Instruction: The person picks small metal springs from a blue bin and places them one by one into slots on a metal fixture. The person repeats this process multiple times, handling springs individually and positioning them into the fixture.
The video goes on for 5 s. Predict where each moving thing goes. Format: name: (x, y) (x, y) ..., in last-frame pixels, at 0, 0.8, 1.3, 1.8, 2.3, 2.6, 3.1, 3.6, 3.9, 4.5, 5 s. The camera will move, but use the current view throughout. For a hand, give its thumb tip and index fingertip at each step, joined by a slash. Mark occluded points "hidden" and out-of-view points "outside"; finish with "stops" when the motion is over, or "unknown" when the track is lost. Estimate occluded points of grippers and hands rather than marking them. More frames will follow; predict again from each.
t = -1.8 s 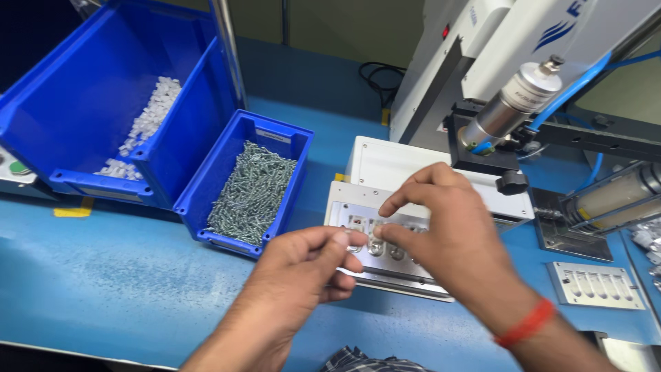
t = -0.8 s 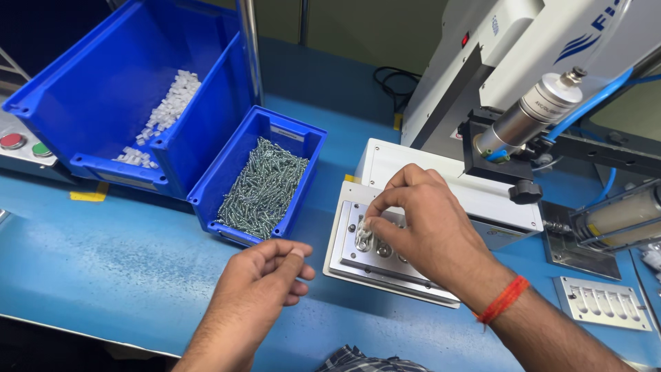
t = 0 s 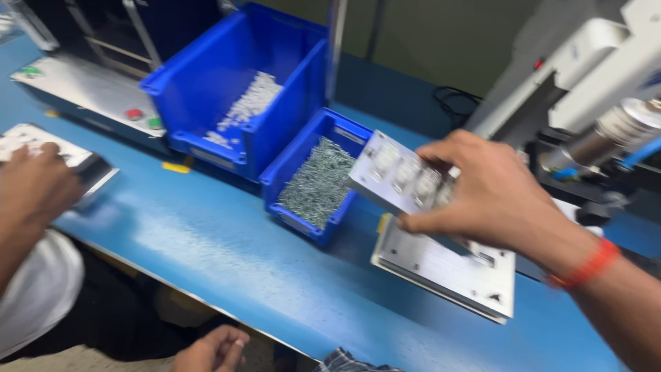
metal fixture plate with five slots: (421, 188) (325, 173) (332, 169) stops
empty metal plate with five slots: (39, 151) (39, 151) (39, 151) (265, 275) (428, 311) (607, 344) (648, 353) stops
handful of small metal springs: hidden hidden hidden hidden hidden hidden hidden hidden (330, 180) (340, 192) (336, 172)
left hand: (242, 342)/(246, 339) (84, 179)/(91, 172) (90, 187)/(106, 173) (238, 267)/(214, 259) (315, 174)/(324, 158) (210, 133)/(208, 120) (340, 202)/(339, 195) (323, 208)/(339, 193) (333, 193)/(331, 180) (335, 183)/(347, 184) (342, 172)/(345, 173)
right hand: (408, 226)/(427, 162) (325, 224)/(329, 199) (372, 362)/(368, 330) (308, 350)/(292, 286) (478, 351)/(476, 322) outside/(624, 354) outside outside outside outside outside

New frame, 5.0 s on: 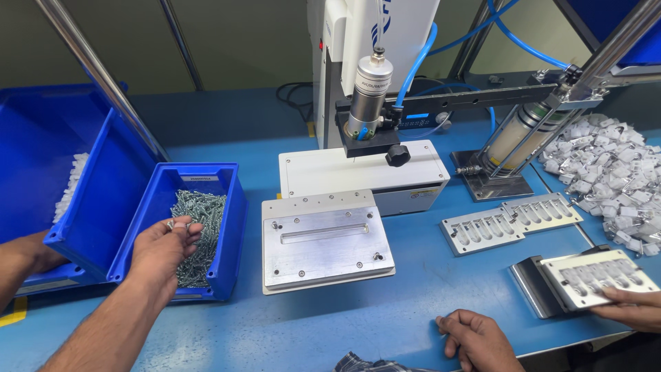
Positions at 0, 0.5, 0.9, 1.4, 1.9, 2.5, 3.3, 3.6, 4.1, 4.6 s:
empty metal plate with five slots: (481, 230) (481, 230) (481, 230) (481, 230) (481, 230) (481, 230) (481, 230) (482, 232) (487, 227) (501, 214)
metal fixture plate with five slots: (599, 279) (599, 279) (582, 280) (483, 237) (298, 244) (299, 230) stops
handful of small metal springs: (179, 225) (182, 228) (186, 234) (189, 235) (185, 241) (179, 236) (160, 296) (176, 295) (212, 269) (265, 255)
left hand: (184, 222)/(191, 220) (189, 222)/(192, 222) (189, 226)/(195, 226) (187, 229)/(189, 233) (187, 234)/(189, 230) (178, 231)/(184, 221) (166, 284)/(174, 270) (184, 289)/(190, 269) (210, 282)/(228, 236) (258, 246)/(283, 227)
right hand: (443, 320)/(443, 334) (503, 326)/(499, 297) (604, 307)/(557, 257) (505, 273)/(466, 202) (323, 277)/(298, 207) (429, 168)/(425, 155) (456, 194)/(459, 184) (441, 236)/(450, 217) (458, 226)/(458, 212) (297, 288)/(296, 251)

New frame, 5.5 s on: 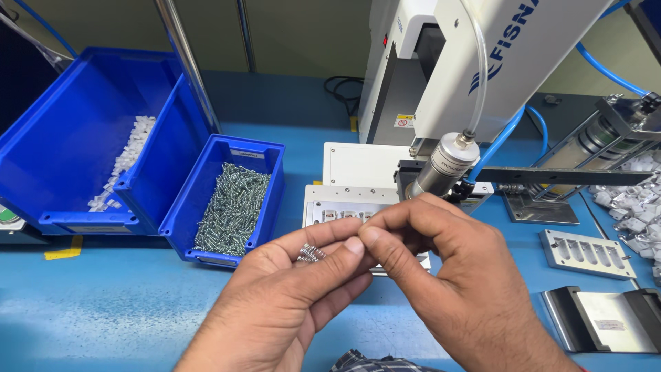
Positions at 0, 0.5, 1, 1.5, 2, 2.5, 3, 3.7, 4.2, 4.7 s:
handful of small metal springs: (312, 253) (305, 264) (321, 264) (345, 259) (321, 261) (321, 260) (362, 249) (382, 257) (396, 263) (349, 265)
small metal spring: hidden hidden (375, 249) (402, 236) (462, 205) (483, 195) hidden hidden hidden hidden
left hand: (350, 245)/(361, 233) (353, 244)/(366, 244) (368, 250)/(378, 259) (396, 244)/(397, 264) (358, 239)/(371, 252) (357, 233)/(369, 251) (350, 235)/(361, 260) (425, 226)/(432, 250) (413, 220)/(420, 246) (375, 257)/(373, 254)
right hand: (375, 240)/(372, 235) (380, 235)/(378, 235) (392, 246)/(381, 241) (429, 236)/(425, 224) (478, 210)/(482, 202) (508, 200)/(502, 196) (464, 222)/(464, 211) (460, 257)/(454, 235) (499, 219)/(496, 201) (461, 220)/(465, 214)

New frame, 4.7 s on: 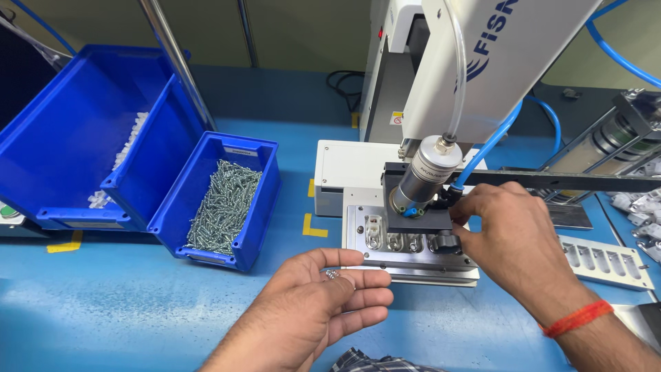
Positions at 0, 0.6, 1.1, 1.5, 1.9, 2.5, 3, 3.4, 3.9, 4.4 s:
handful of small metal springs: (333, 274) (385, 264) (416, 274) (332, 229) (328, 254) (349, 263) (308, 287) (263, 293) (265, 282) (298, 266)
left hand: (358, 268)/(360, 262) (403, 273)/(413, 229) (425, 288)/(422, 198) (356, 239)/(357, 233) (339, 265)/(349, 258) (359, 273)/(352, 268) (320, 299)/(309, 285) (273, 299)/(266, 292) (272, 290)/(270, 288) (304, 275)/(313, 272)
right hand: (455, 228)/(460, 221) (418, 268)/(414, 247) (452, 287)/(446, 270) (473, 222)/(478, 211) (458, 230)/(458, 218) (461, 237)/(472, 218) (395, 233)/(397, 229) (348, 242)/(359, 237) (321, 246)/(326, 231) (321, 277)/(328, 256)

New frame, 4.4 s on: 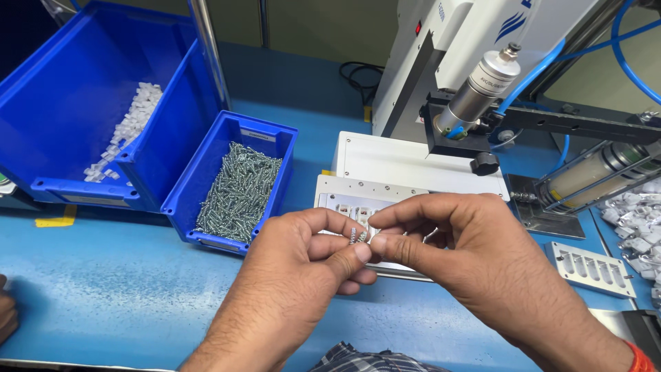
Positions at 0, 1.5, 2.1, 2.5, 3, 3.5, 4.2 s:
metal fixture plate with five slots: (380, 222) (380, 222) (380, 222) (380, 222) (380, 222) (380, 230) (341, 198)
handful of small metal springs: (356, 237) (336, 235) (363, 223) (342, 209) (276, 230) (265, 268) (168, 349)
left hand: (364, 245)/(369, 244) (343, 241)/(339, 250) (362, 231)/(366, 234) (344, 209)/(366, 222) (276, 225)/(293, 246) (261, 264)/(281, 280) (165, 346)/(192, 352)
right hand: (383, 247)/(382, 230) (359, 218)/(367, 203) (371, 232)/(368, 227) (364, 229)/(360, 220) (351, 215)/(351, 208) (359, 285)/(353, 196) (336, 244)/(347, 172)

